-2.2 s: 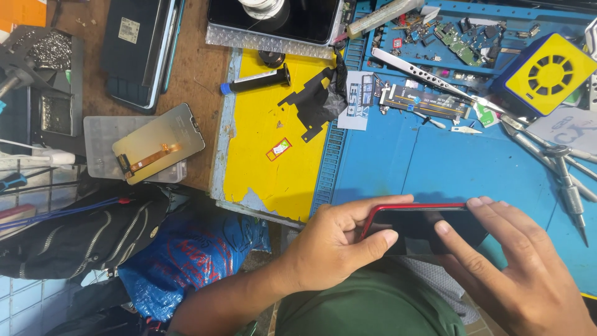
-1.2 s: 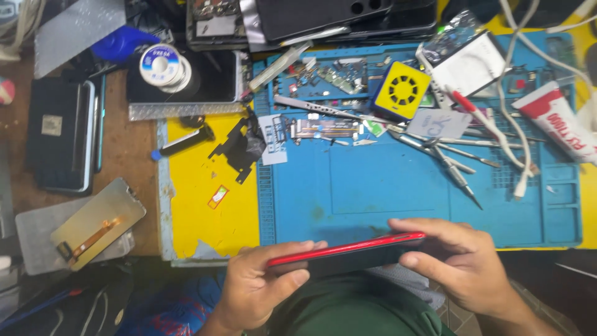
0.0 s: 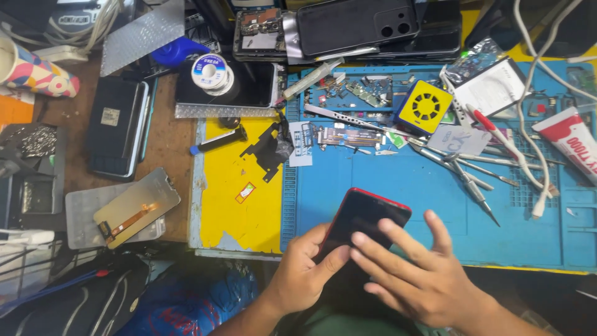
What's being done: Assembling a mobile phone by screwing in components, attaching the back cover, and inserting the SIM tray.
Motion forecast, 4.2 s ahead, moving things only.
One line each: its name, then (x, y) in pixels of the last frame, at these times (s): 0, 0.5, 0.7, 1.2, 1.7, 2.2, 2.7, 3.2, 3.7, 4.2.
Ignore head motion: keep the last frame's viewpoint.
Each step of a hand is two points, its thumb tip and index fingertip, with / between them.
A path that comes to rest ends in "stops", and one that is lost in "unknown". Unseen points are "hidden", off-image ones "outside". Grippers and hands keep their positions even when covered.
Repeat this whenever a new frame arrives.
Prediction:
red phone body: (362, 233) (369, 250) (367, 252) (359, 233) (358, 237) (362, 262) (362, 266) (365, 263) (400, 238) (419, 221)
black phone display panel: (362, 233) (372, 249) (372, 250) (358, 230) (355, 236) (360, 260) (360, 265) (361, 262) (393, 241) (412, 223)
left hand: (349, 251)/(358, 227) (354, 263)/(362, 239) (356, 260)/(366, 237) (348, 233)/(360, 214) (339, 238)/(356, 211) (314, 238)/(371, 221) (315, 240)/(372, 227) (356, 267)/(369, 243) (329, 251)/(335, 234) (245, 194)/(237, 182)
right hand: (374, 278)/(362, 251) (388, 253)/(377, 231) (388, 245)/(375, 229) (373, 328)/(353, 300) (370, 312)/(353, 277) (410, 242)/(411, 183) (414, 246)/(407, 190) (453, 223)/(453, 189) (416, 239)/(410, 219) (428, 209)/(424, 187)

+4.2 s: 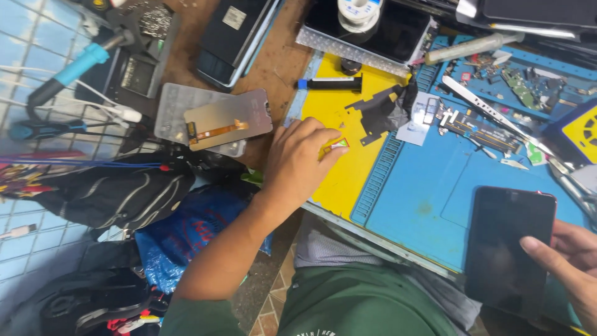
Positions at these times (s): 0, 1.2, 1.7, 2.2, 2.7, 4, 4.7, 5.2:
red phone body: (509, 250) (520, 237) stops
black phone display panel: (509, 250) (531, 231) stops
red SIM tray: (336, 146) (451, 238) (466, 232) (474, 222) (478, 220) (474, 222) (472, 222) (487, 217)
left hand: (344, 150)/(340, 135) (456, 243)/(453, 239) (467, 226)/(467, 221) (451, 214)/(456, 200) (450, 217)/(447, 206) (479, 227)/(476, 224) (476, 225)/(474, 215) (479, 222)/(471, 216)
right hand: (528, 242)/(532, 217) (457, 245)/(455, 240) (462, 239)/(469, 237) (491, 231)/(496, 230) (497, 229)/(504, 229) (483, 237)/(497, 236) (485, 235)/(493, 232) (491, 225)/(512, 219)

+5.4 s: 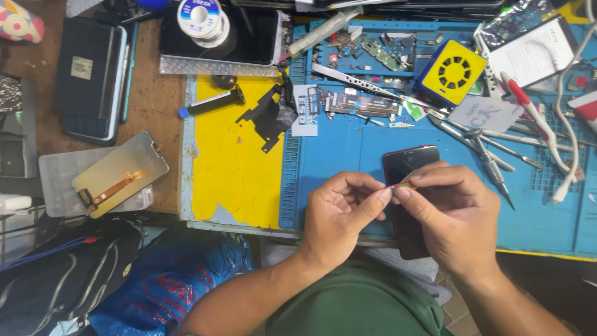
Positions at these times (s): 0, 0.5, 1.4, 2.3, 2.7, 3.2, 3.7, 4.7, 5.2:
red phone body: (415, 198) (415, 198) (424, 220) (349, 170) (337, 174) (338, 176) (340, 182) (337, 185) (368, 184)
black phone display panel: (415, 198) (415, 198) (430, 220) (351, 173) (338, 176) (339, 178) (341, 183) (338, 186) (370, 185)
red SIM tray: (397, 187) (431, 188) (501, 216) (437, 219) (410, 211) (395, 210) (396, 213) hidden hidden
left hand: (387, 195)/(381, 190) (418, 197)/(412, 191) (433, 202)/(438, 208) (354, 172)/(351, 147) (341, 179)/(333, 163) (348, 182)/(332, 153) (356, 188)/(346, 183) (354, 193)/(339, 186) (361, 200)/(358, 156)
right hand: (400, 193)/(417, 185) (431, 196)/(447, 186) (502, 221)/(512, 218) (442, 223)/(467, 218) (405, 219)/(429, 215) (393, 219)/(407, 218) (394, 227)/(407, 223) (392, 232)/(396, 224) (400, 226)/(399, 197)

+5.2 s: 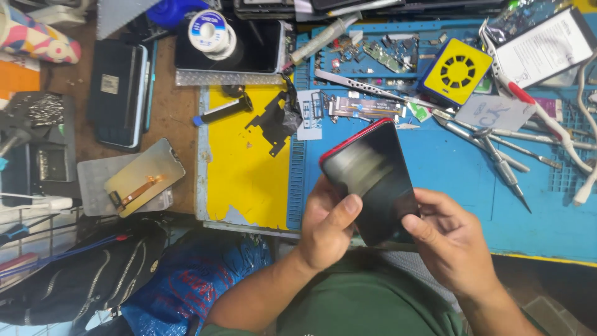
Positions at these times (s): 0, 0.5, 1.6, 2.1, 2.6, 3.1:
red phone body: (371, 182) (365, 176) (404, 191) (389, 185) (411, 209) (393, 203)
black phone display panel: (371, 182) (368, 176) (417, 184) (426, 189) (505, 223) (512, 207)
left hand: (359, 196)/(358, 155) (382, 221)/(372, 121) (407, 251)/(417, 138) (398, 250)/(399, 139) (401, 252)/(393, 169) (352, 207)/(356, 173)
right hand: (406, 224)/(405, 195) (386, 215)/(387, 173) (391, 233)/(413, 171) (405, 241)/(433, 174) (511, 253)/(530, 191) (524, 245)/(525, 184)

